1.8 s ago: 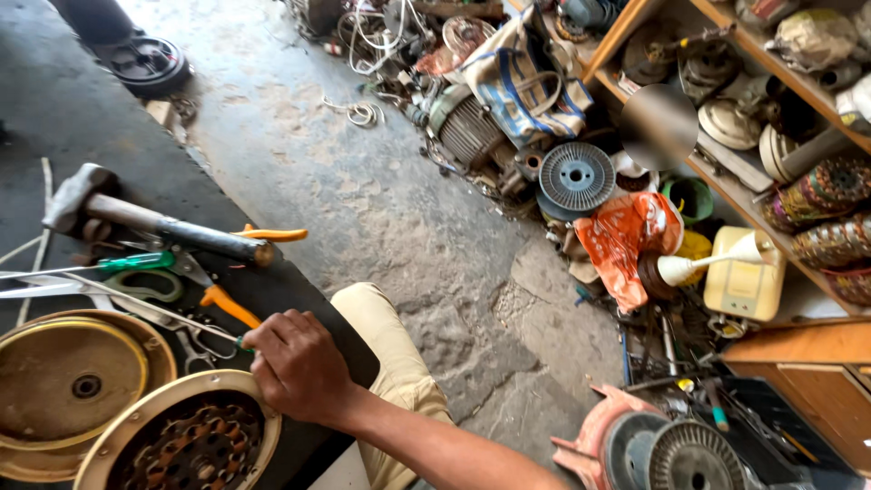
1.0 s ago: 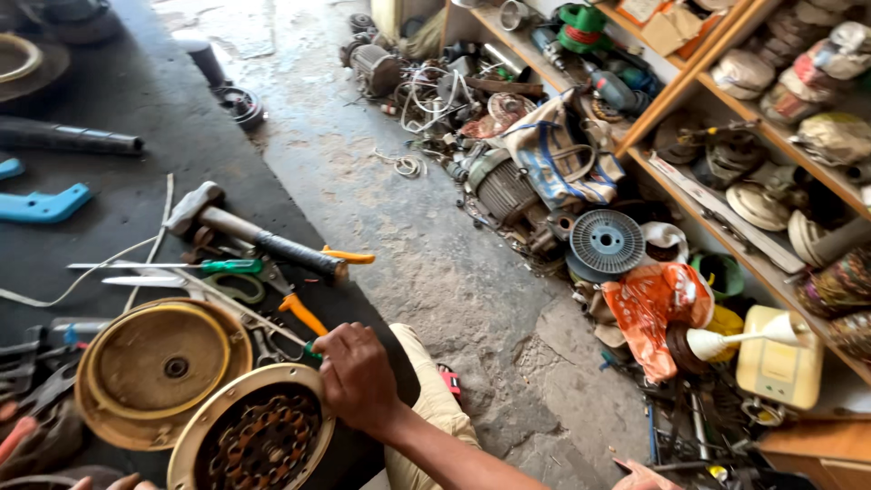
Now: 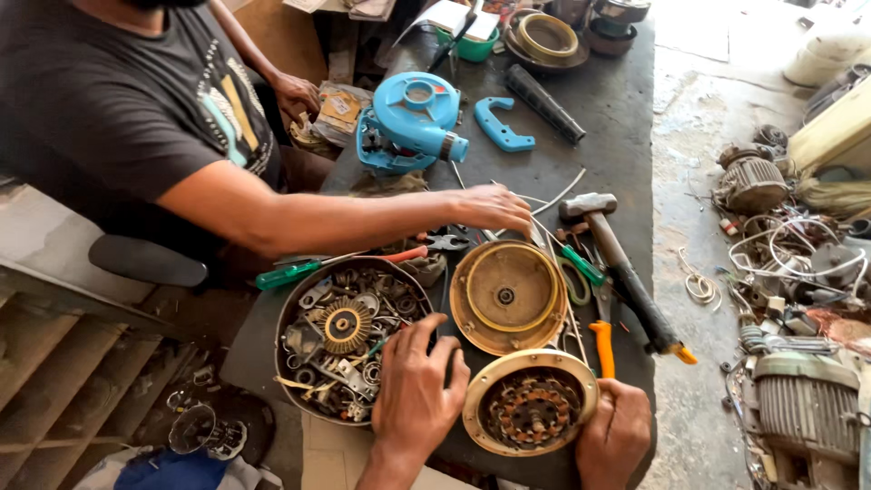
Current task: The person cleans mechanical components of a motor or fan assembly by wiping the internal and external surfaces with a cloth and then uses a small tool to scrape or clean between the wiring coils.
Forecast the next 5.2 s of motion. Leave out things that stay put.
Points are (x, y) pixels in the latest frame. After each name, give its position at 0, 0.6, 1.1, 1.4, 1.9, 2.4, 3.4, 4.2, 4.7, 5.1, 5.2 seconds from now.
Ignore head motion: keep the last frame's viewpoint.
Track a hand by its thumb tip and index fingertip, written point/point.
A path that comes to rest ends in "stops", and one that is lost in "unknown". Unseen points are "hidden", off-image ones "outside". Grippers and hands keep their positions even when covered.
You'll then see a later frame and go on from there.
olive-brown cloth rag: (388, 188) (388, 188) (388, 188) (388, 188) (388, 188) (388, 188) (388, 188) (388, 188) (388, 188) (388, 188) (407, 205)
left hand: (460, 355)/(451, 341) (444, 358)/(438, 342) (447, 371)/(447, 349) (454, 370)/(454, 350) (453, 369)/(453, 351) (453, 373)/(453, 360) (469, 358)/(465, 346) (513, 280)/(503, 247) (512, 293)/(495, 260) (418, 215)/(403, 187) (404, 216)/(394, 195)

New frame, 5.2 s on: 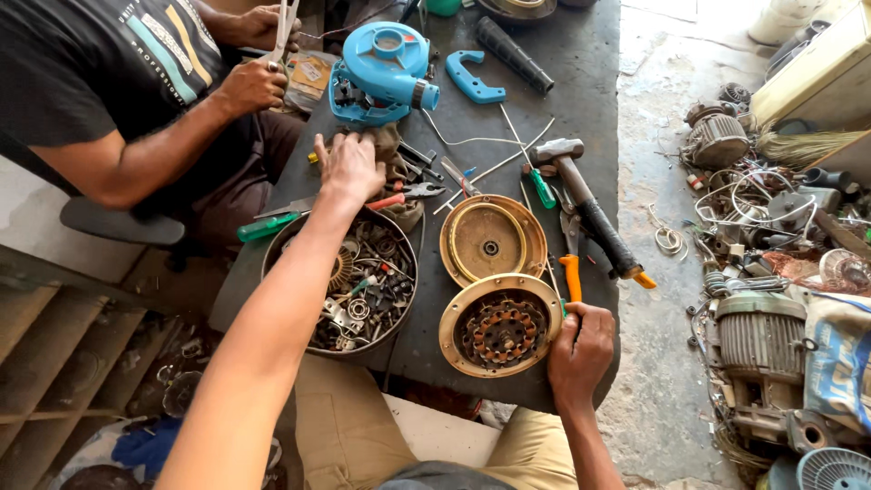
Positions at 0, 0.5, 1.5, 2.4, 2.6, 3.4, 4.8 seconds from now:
olive-brown cloth rag: (381, 152) (404, 155) (562, 122) (688, 286) (648, 316) (571, 321) (652, 423)
cream fan motor housing with copper coils: (501, 327) (501, 327) (501, 327) (494, 314) (492, 303) (493, 299) (500, 312)
left hand: (379, 163)/(367, 143) (401, 146)/(406, 135) (545, 46)/(538, 40) (501, 270)/(498, 267) (505, 247)/(495, 252) (512, 229)/(523, 232) (537, 254)/(534, 243)
right hand: (573, 316)/(571, 310) (574, 315)/(570, 309) (596, 273)/(604, 262) (778, 307)/(787, 275) (687, 334)/(680, 292) (546, 368)/(543, 350) (704, 412)/(723, 407)

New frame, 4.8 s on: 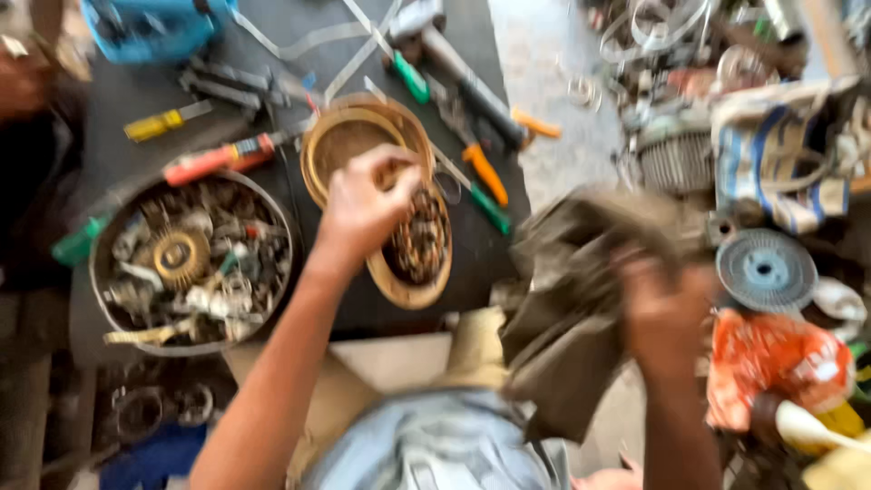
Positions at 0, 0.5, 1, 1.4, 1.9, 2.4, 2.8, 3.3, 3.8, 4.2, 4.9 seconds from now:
olive-brown cloth rag: (585, 299) (644, 258) (722, 281) (646, 271) (691, 203) (621, 218) (406, 303) (536, 197) (458, 162) (470, 185) (469, 170)
cream fan motor housing with copper coils: (412, 242) (410, 225) (408, 219) (407, 220) (406, 219) (400, 221) (402, 213) (408, 224) (398, 228) (399, 230) (411, 226)
left hand: (416, 170)/(412, 157) (386, 119)/(401, 127) (379, 105)/(400, 120) (378, 110)/(400, 122) (379, 109)/(412, 118) (366, 122)/(397, 129) (374, 115)/(407, 117) (376, 115)/(392, 152) (364, 117)/(387, 158) (397, 231)/(381, 162) (413, 243)/(413, 163)
right hand: (631, 271)/(647, 260) (697, 263)/(711, 244) (698, 245)/(707, 215) (691, 262)/(686, 232) (711, 273)/(707, 226) (703, 251)/(704, 227) (436, 340)/(421, 331) (555, 191)/(567, 170) (441, 210)/(440, 205) (453, 207)/(454, 220) (454, 214)/(455, 217)

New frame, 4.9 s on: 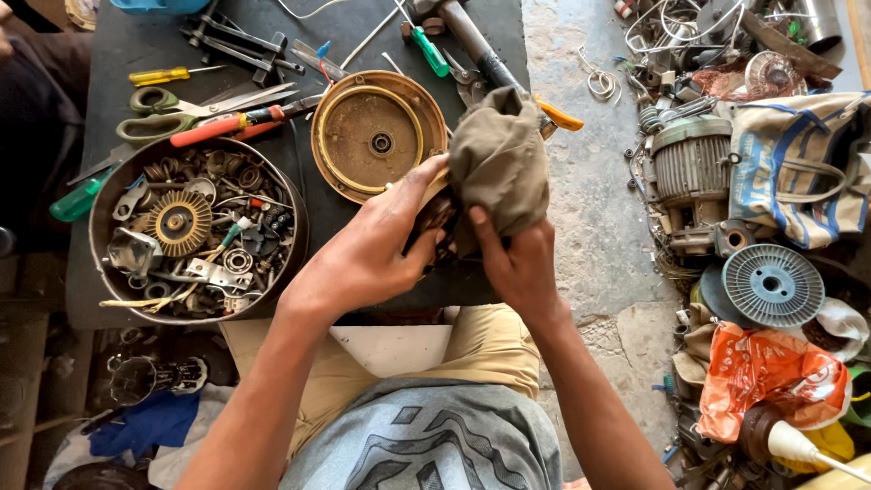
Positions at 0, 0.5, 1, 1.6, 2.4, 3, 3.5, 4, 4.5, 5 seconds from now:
olive-brown cloth rag: (498, 163) (511, 174) (511, 190) (533, 214) (456, 273) (619, 233) (538, 267) (542, 253) (569, 276) (546, 253)
cream fan motor housing with copper coils: (433, 218) (443, 213) (459, 220) (455, 278) (406, 237) (428, 257) (501, 215) (450, 216) stops
left hand: (435, 235)/(441, 151) (434, 239)/(446, 155) (457, 229)/(472, 157) (437, 259)/(430, 240) (382, 226)/(388, 185) (394, 219)/(408, 195) (466, 186)/(487, 152) (378, 203)/(385, 171) (349, 300)/(352, 280) (340, 142)/(312, 117)
right hand: (478, 208)/(478, 211) (486, 197)/(487, 199) (501, 213)/(502, 218) (517, 254)/(513, 237) (486, 220)/(469, 239) (585, 250)/(605, 207) (551, 222)/(555, 203) (569, 214)/(570, 196) (599, 242)/(599, 229) (516, 263)/(527, 248)

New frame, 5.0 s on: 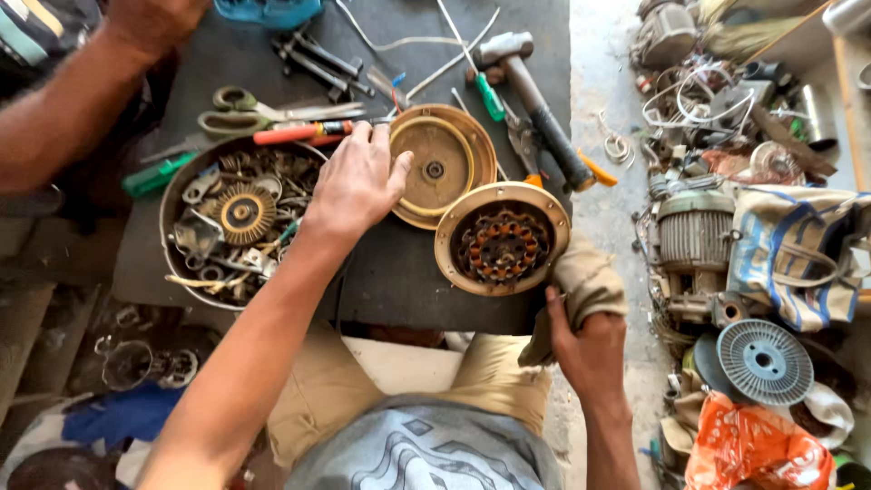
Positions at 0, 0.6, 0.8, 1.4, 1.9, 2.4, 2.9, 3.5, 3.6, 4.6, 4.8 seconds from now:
olive-brown cloth rag: (581, 289) (618, 247) (483, 140) (415, 226) (403, 211) (400, 204) (365, 239) (355, 250) (343, 250) (322, 231) (356, 241)
left hand: (405, 157)/(383, 131) (424, 169)/(425, 142) (412, 195)/(413, 168) (378, 171)/(371, 166) (391, 181)/(368, 157) (370, 155)/(364, 145) (328, 191)/(318, 185) (269, 211)/(261, 207) (260, 209)/(260, 210) (210, 190)/(235, 177) (256, 196)/(278, 189)
right hand: (552, 294)/(563, 282) (608, 300)/(626, 221) (454, 209)/(476, 168) (409, 224)/(430, 159) (413, 211)/(422, 145) (431, 205)/(434, 141) (410, 289)/(440, 219) (473, 240)/(476, 194) (442, 247)/(447, 192) (411, 217)/(394, 201) (440, 186)/(416, 227)

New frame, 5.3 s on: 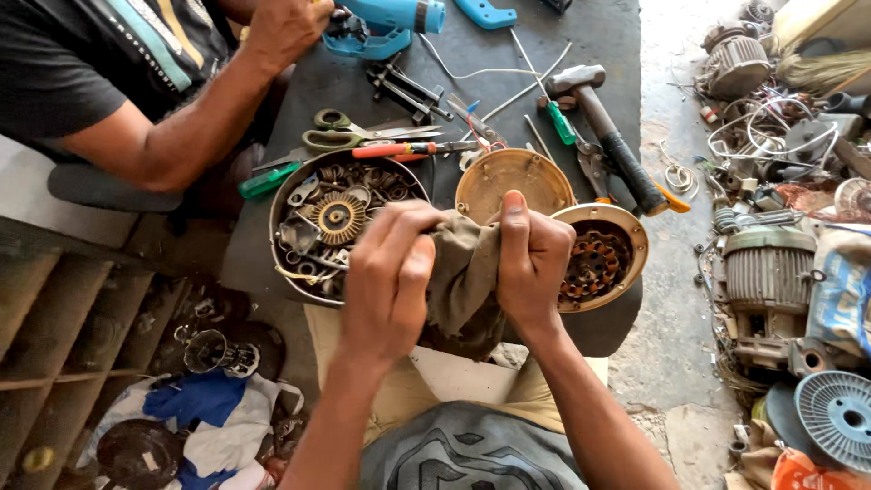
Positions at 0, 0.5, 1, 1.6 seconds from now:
olive-brown cloth rag: (460, 272) (474, 269) (476, 268) (458, 291)
left hand: (417, 234)/(430, 228) (369, 213)/(407, 246) (366, 248)/(417, 230) (394, 270)/(376, 249)
right hand: (517, 197)/(505, 246) (558, 217)/(525, 237) (555, 222)/(505, 220) (543, 236)/(522, 279)

